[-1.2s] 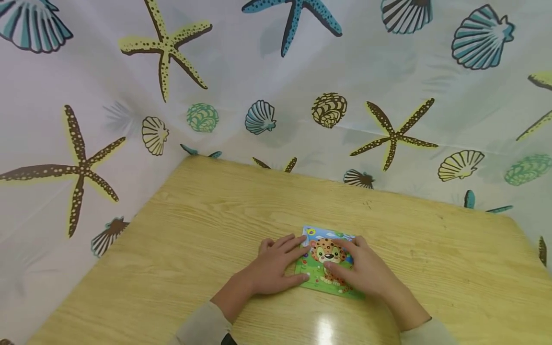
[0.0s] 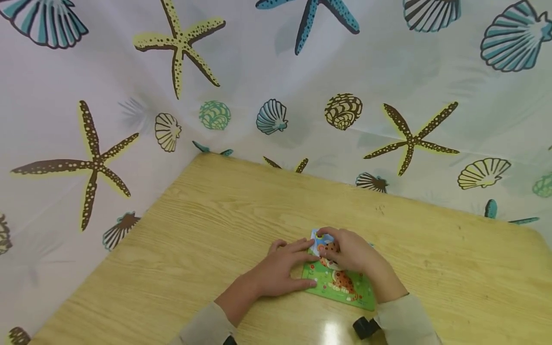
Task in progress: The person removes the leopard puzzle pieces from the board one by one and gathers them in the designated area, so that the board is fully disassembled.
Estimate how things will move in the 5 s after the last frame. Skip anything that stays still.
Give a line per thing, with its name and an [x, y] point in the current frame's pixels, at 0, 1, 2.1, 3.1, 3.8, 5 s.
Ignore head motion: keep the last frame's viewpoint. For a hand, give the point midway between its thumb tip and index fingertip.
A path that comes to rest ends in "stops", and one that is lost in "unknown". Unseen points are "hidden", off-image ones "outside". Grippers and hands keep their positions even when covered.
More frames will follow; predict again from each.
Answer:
puzzle piece with leopard ear and sky: [323, 242] [327, 241] [374, 253] [389, 255] hidden [397, 259]
right hand: [299, 235] [312, 229] [352, 239] [366, 247] [352, 234] [308, 235]

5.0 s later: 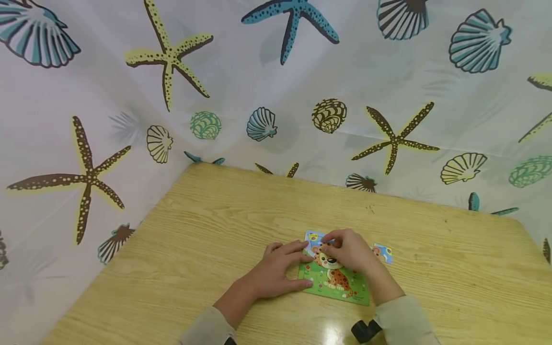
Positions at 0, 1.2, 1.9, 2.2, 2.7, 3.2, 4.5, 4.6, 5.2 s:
puzzle piece with spotted leopard forehead: [329, 247] [335, 248] [335, 249] [336, 249] [334, 249] [354, 244] [411, 252] [411, 253] [417, 257]
right hand: [302, 237] [320, 232] [322, 237] [322, 236] [323, 235] [339, 230] [387, 240] [387, 242] [386, 233]

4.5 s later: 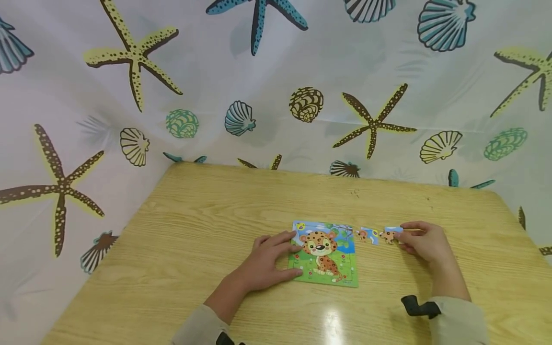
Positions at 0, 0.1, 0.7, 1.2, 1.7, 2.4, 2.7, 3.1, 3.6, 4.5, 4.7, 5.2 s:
blue puzzle piece with green leaves: [344, 241] [344, 241] [344, 241] [344, 241] [344, 241] [343, 239] [344, 238] [345, 238] [366, 233] [407, 233] [417, 234] [428, 242]
right hand: [371, 225] [372, 226] [370, 218] [345, 218] [316, 229] [311, 234] [313, 235] [327, 220] [346, 220] [385, 219] [391, 221] [400, 231]

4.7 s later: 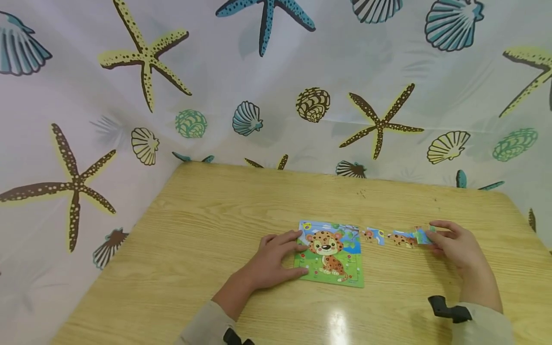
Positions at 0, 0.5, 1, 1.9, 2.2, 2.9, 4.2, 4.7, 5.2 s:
blue puzzle piece with green leaves: [424, 235] [435, 243] stops
puzzle piece with leopard cheek and flowers: [311, 248] [311, 248] [311, 248] [311, 248] [311, 248] [311, 248] [313, 247] [322, 242] [350, 238]
right hand: [397, 221] [407, 231] [404, 227] [346, 219] [325, 226] [299, 237] [300, 236] [311, 231] [334, 229]

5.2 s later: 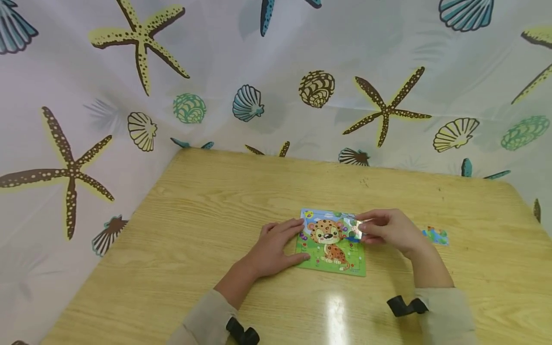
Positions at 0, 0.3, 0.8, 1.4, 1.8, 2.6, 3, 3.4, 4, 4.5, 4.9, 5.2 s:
puzzle piece with leopard cheek and flowers: [352, 228] [367, 229] [377, 240] [378, 244] [378, 244] hidden hidden hidden hidden hidden hidden [378, 246]
puzzle piece with leopard nose: [329, 241] [329, 241] [329, 241] [329, 241] [329, 241] [329, 241] [329, 241] [329, 239] [329, 238] [331, 237] [348, 231] [362, 227]
right hand: [336, 219] [349, 220] [356, 229] [356, 235] [359, 238] [327, 224] [316, 221] [314, 223] [311, 225] [320, 223] [329, 219] [343, 218]

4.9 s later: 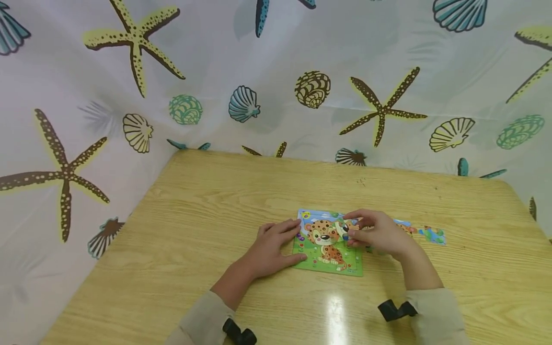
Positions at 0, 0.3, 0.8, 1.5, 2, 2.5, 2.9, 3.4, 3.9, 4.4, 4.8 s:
puzzle piece with leopard nose: [344, 231] [359, 227] [375, 235] [403, 243] [409, 246] [406, 249] [406, 251] [413, 254] stops
right hand: [325, 220] [339, 219] [353, 224] [378, 232] [384, 236] [382, 241] [383, 243] [354, 226] [322, 235] [324, 235] [327, 230]

